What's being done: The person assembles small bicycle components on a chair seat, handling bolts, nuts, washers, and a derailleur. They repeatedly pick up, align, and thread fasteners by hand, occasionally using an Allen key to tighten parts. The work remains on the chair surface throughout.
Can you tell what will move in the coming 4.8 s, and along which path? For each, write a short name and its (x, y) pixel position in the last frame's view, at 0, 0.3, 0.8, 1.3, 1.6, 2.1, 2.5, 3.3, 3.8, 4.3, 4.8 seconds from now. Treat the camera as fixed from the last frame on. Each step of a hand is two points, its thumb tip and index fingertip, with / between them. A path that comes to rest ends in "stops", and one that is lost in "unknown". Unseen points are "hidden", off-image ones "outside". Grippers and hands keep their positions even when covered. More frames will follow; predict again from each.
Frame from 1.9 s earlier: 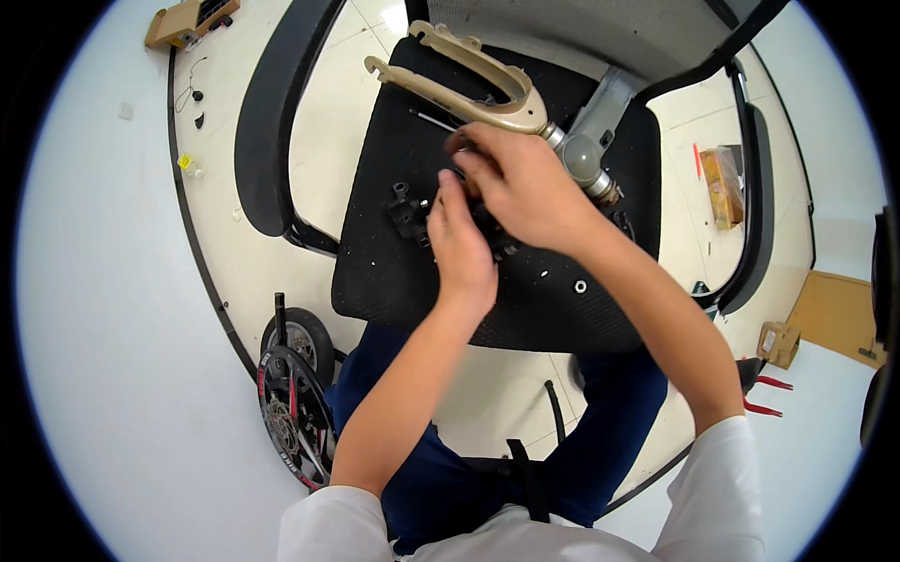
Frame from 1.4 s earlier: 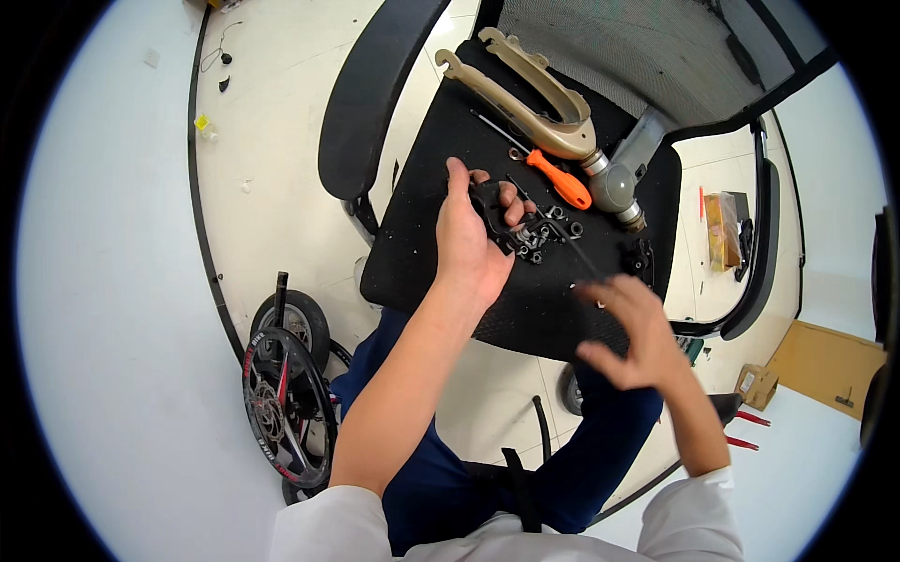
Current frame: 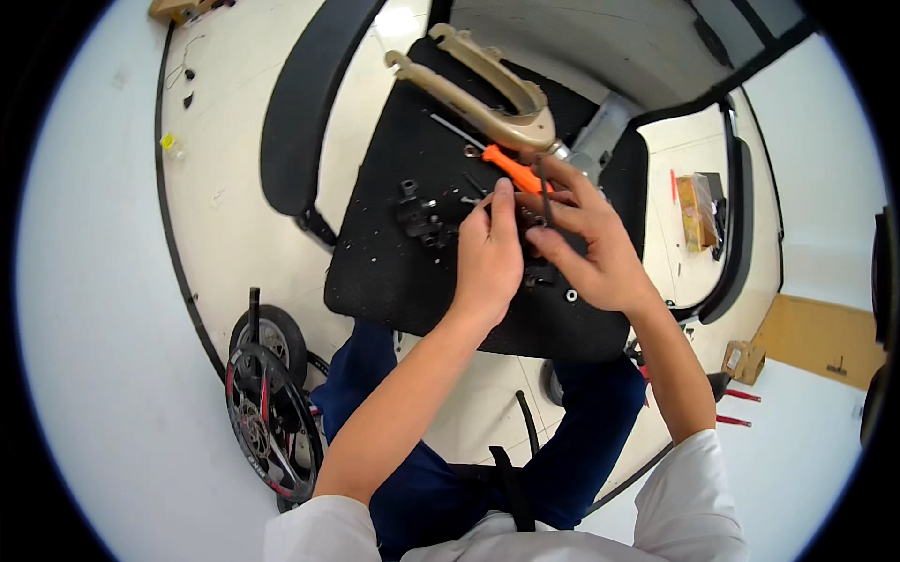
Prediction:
black brake caliper with silver adjuster: (523, 225) (517, 232) (524, 244) (536, 235) (518, 219) (493, 212) (530, 222) (542, 216) (517, 206) (540, 223) (525, 235)
large black Allen key: (544, 197) (503, 327) (578, 239) (575, 198) (570, 216) (563, 240) (564, 217) (588, 175) (583, 207) (576, 239) (553, 266)
silver bolt with washers: hidden (520, 264) (534, 274) (525, 259) (519, 251) (510, 238) (524, 246) (553, 264) (551, 262) (548, 260) (519, 262)
left hand: (505, 188)/(535, 206) (504, 173)/(519, 202) (502, 171)/(523, 207) (522, 186)/(547, 214) (532, 197)/(545, 215) (475, 155)/(496, 183) (518, 166)/(542, 203) (550, 213)/(559, 201) (510, 173)/(523, 185) (529, 189)/(553, 198) (521, 195)/(536, 225)
right hand: (536, 237)/(523, 206) (538, 313)/(525, 294) (586, 240)/(571, 199) (558, 216)/(552, 196) (537, 255)/(541, 235) (576, 299)/(576, 254) (555, 193)/(556, 161) (574, 185)/(578, 191) (533, 285)/(533, 273) (582, 203)/(562, 181) (545, 278)/(550, 264)

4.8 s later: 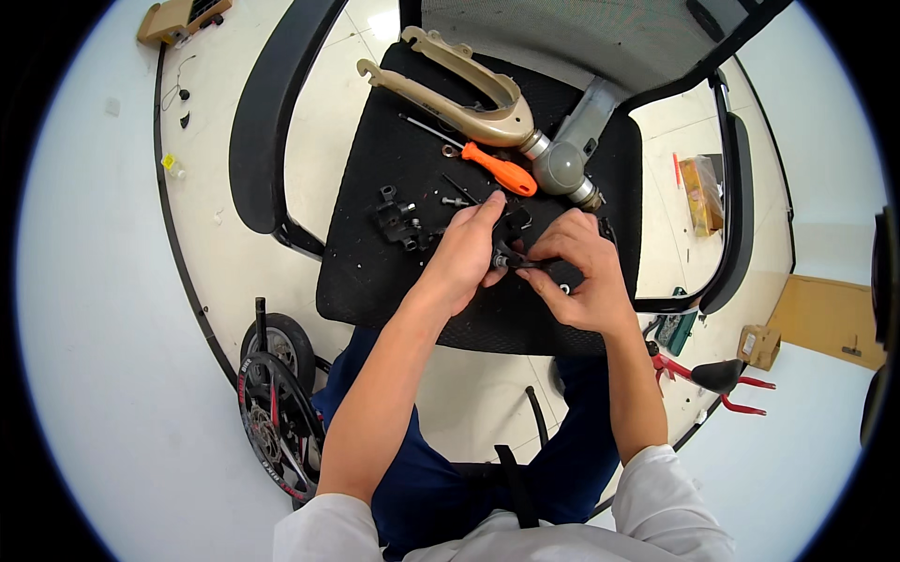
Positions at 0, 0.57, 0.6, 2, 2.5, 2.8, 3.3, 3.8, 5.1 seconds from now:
black brake caliper with silver adjuster: (508, 232) (524, 212) (520, 206) (522, 208) (499, 201) (502, 215) (484, 205) (516, 210) (576, 230)
large black Allen key: (536, 263) (556, 232) (546, 258) (559, 206) (529, 241) (523, 256) (561, 232) hidden hidden
silver bolt with washers: (503, 260) hidden hidden hidden (504, 246) (504, 253) (509, 244) (505, 239) hidden
left hand: (500, 191)/(519, 221) (520, 195)/(516, 213) (522, 196)/(516, 213) (516, 182)/(527, 207) (482, 168)/(504, 198) (488, 176)/(507, 210) (512, 195)/(493, 194) (496, 186)/(511, 188) (416, 233)/(395, 209)
right hand: (528, 275)/(532, 261) (552, 216)/(551, 184) (545, 224)/(542, 194) (541, 239)/(563, 188) (544, 275)/(542, 260) (526, 259)/(526, 244) (542, 237)/(549, 239) (526, 242)/(543, 204) (484, 249)/(484, 218)

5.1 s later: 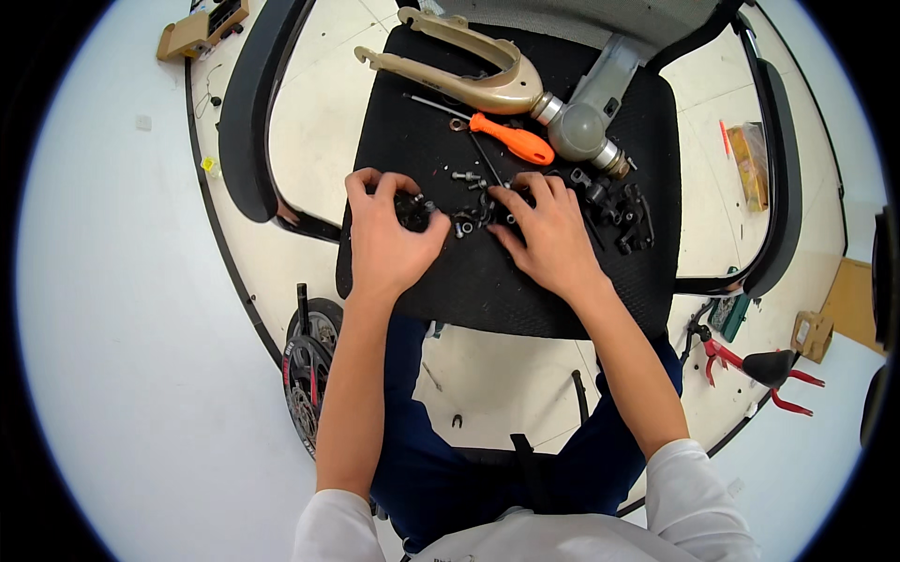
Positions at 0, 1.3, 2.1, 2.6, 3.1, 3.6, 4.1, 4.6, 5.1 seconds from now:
black brake caliper with silver adjuster: (602, 200) (563, 186) (530, 189) (539, 199) (531, 203) (422, 158) (444, 170) (438, 170) (467, 185)
black brake caliper: (413, 212) (502, 207) hidden hidden hidden (509, 187) stops
thin black Allen key: (487, 160) (487, 160) (487, 160) (487, 160) (487, 160) (487, 160) (487, 160) (504, 167) (548, 174)
round silver adjuster cap: hidden hidden hidden (536, 197) (525, 202) (485, 180) (442, 159) (438, 161) (474, 177)
left hand: (430, 211)/(406, 189) (509, 235)/(494, 182) (509, 205)/(498, 159) (516, 209)/(517, 173) (513, 195)/(505, 175) (378, 136)/(435, 138) (420, 141)/(461, 143) (411, 144)/(454, 147) (449, 162)/(481, 166)
right hand: (503, 224)/(500, 191) (576, 184)/(575, 163) (554, 186)/(534, 175) (563, 186)/(536, 220) (569, 180)/(542, 233) (569, 246)/(582, 236) (539, 221)/(549, 204) (540, 212)/(540, 199) (601, 188)/(596, 192)

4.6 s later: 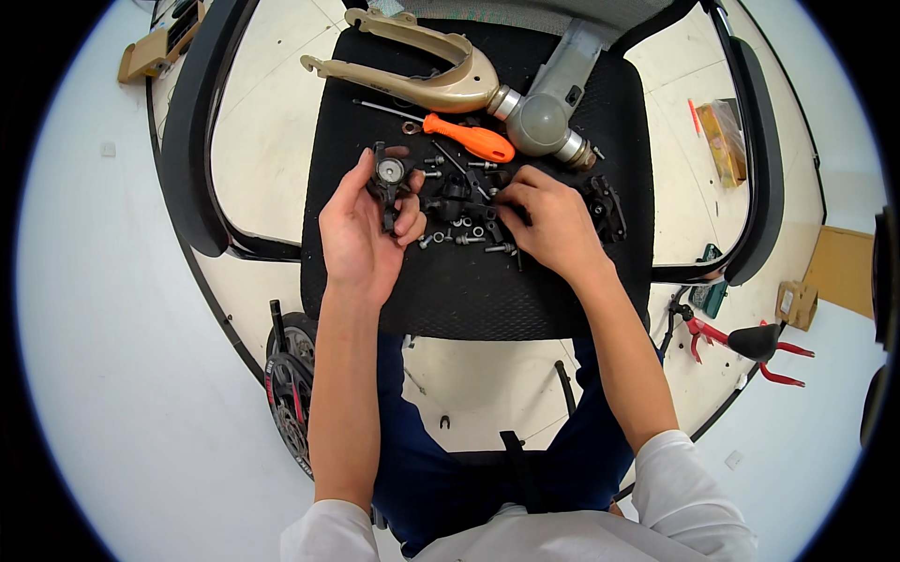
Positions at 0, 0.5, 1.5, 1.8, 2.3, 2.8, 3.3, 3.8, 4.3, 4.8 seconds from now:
black brake caliper with silver adjuster: (391, 180) (424, 192) (427, 194) (427, 196) (408, 187) (469, 213) (457, 224) (470, 224) (467, 240) (464, 241)
large black Allen key: (519, 259) (519, 259) (519, 259) (516, 238) (562, 217) (494, 200) (475, 224) (492, 214) (493, 241) (518, 201)
thin black Allen key: (461, 170) (503, 177) (562, 172) (517, 186) stops
round silver adjuster cap: (391, 170) (430, 183) (438, 187) (436, 186) (411, 177) (475, 205) (466, 215) (475, 217) (474, 237) (467, 239)
left hand: (362, 155)/(407, 153) (402, 169)/(437, 170) (422, 171)/(440, 176) (413, 170)/(436, 176) (384, 164)/(426, 171) (454, 178)/(482, 217) (455, 185)/(462, 228) (460, 187)/(477, 211) (466, 190)/(482, 231) (455, 188)/(472, 229)
right hand: (505, 211)/(503, 197) (566, 182)/(561, 187) (567, 186)/(568, 189) (527, 208)/(539, 201) (555, 184)/(559, 186) (500, 213)/(504, 216) (477, 250)/(483, 236) (494, 224)/(498, 242) (490, 255)/(496, 238) (523, 128)/(528, 144)

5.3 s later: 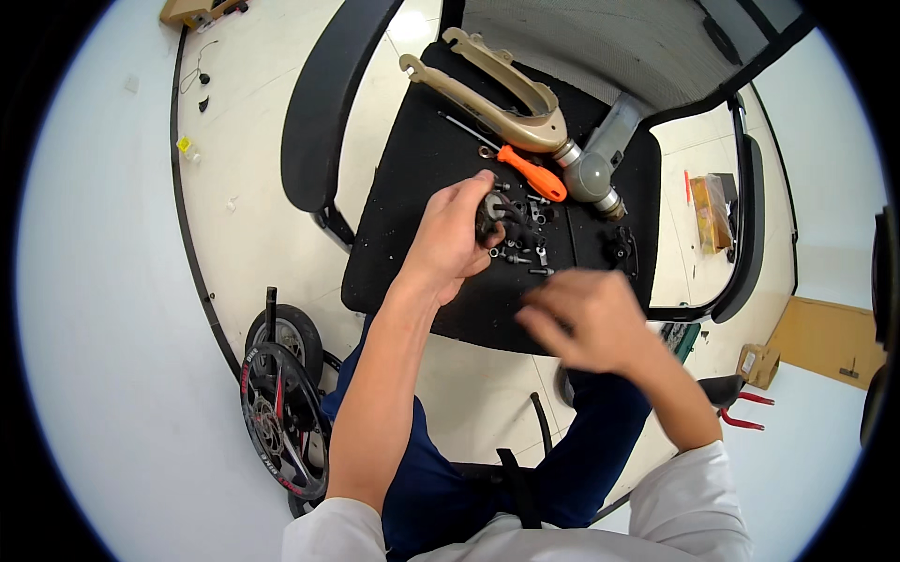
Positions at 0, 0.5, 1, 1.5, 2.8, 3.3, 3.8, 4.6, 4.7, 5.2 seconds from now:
black brake caliper with silver adjuster: (491, 215) (519, 219) (533, 235) (545, 249) (534, 234) (530, 236) (537, 242) (541, 228) (544, 224) (549, 210)
large black Allen key: (517, 225) (535, 216) (560, 197) (585, 178) (603, 203) (541, 286) (582, 303) (585, 268) (586, 234) (595, 241)
round silver adjuster cap: (495, 207) (520, 212) hidden hidden (539, 229) (541, 234) (542, 239) (556, 237) (558, 234) (564, 218)
left hand: (488, 173)/(502, 209) (517, 184)/(529, 215) (538, 200)/(544, 231) (546, 212)/(537, 245) (533, 188)/(540, 218) (532, 194)/(535, 218) (540, 203)/(527, 231) (558, 209)/(538, 219) (562, 209)/(541, 214) (568, 195)/(546, 216)
right hand: (533, 310)/(542, 301) (541, 329)/(517, 292) (571, 287)/(529, 234) (576, 228)/(562, 190) (579, 252)/(562, 204) (558, 257)/(545, 223) (547, 255)/(557, 249) (564, 229)/(543, 233) (566, 227)/(542, 234) (566, 228)/(561, 224)

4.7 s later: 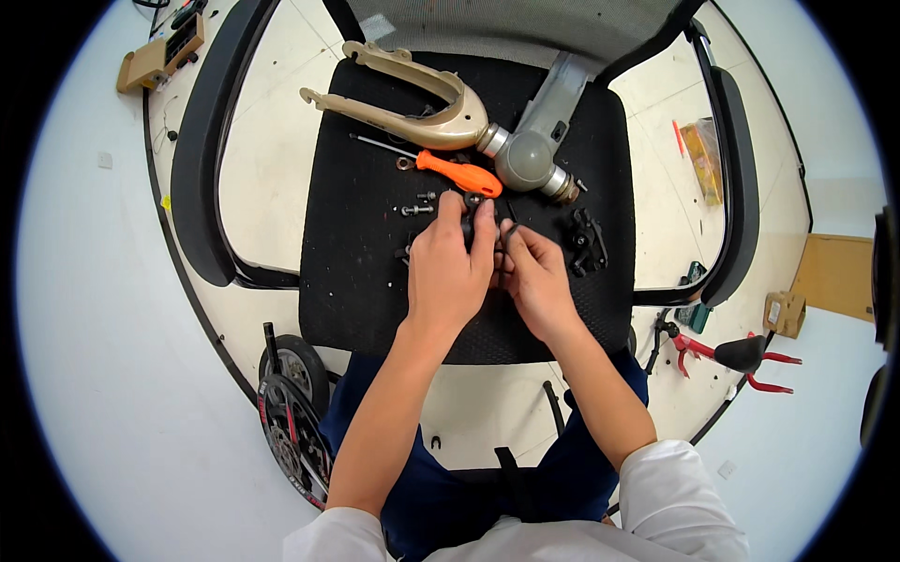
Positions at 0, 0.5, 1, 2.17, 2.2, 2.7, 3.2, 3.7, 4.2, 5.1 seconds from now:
black brake caliper with silver adjuster: (475, 229) (481, 211) (493, 203) (470, 217) (477, 220) (489, 216) (489, 213) (503, 221) (523, 222) (519, 217)
large black Allen key: (506, 239) (509, 259) (511, 281) stops
round silver adjuster cap: (498, 234) (503, 215) (516, 210) (518, 215) (515, 214) hidden hidden hidden hidden hidden
left hand: (490, 209)/(472, 218) (496, 191)/(482, 217) (511, 175)/(496, 199) (455, 184)/(482, 199) (461, 188)/(486, 203) (483, 211)/(483, 207) (473, 208)/(478, 192) (503, 250)/(481, 186) (488, 233)/(485, 194) (484, 223)/(484, 197)
right hand: (505, 225)/(484, 236) (506, 226)/(502, 221) (523, 210)/(522, 211) (515, 232)/(523, 204) (511, 233)/(520, 203) (503, 231)/(505, 201) (508, 240)/(510, 193) (516, 243)/(513, 198) (550, 208)/(514, 203) (540, 215)/(506, 217)

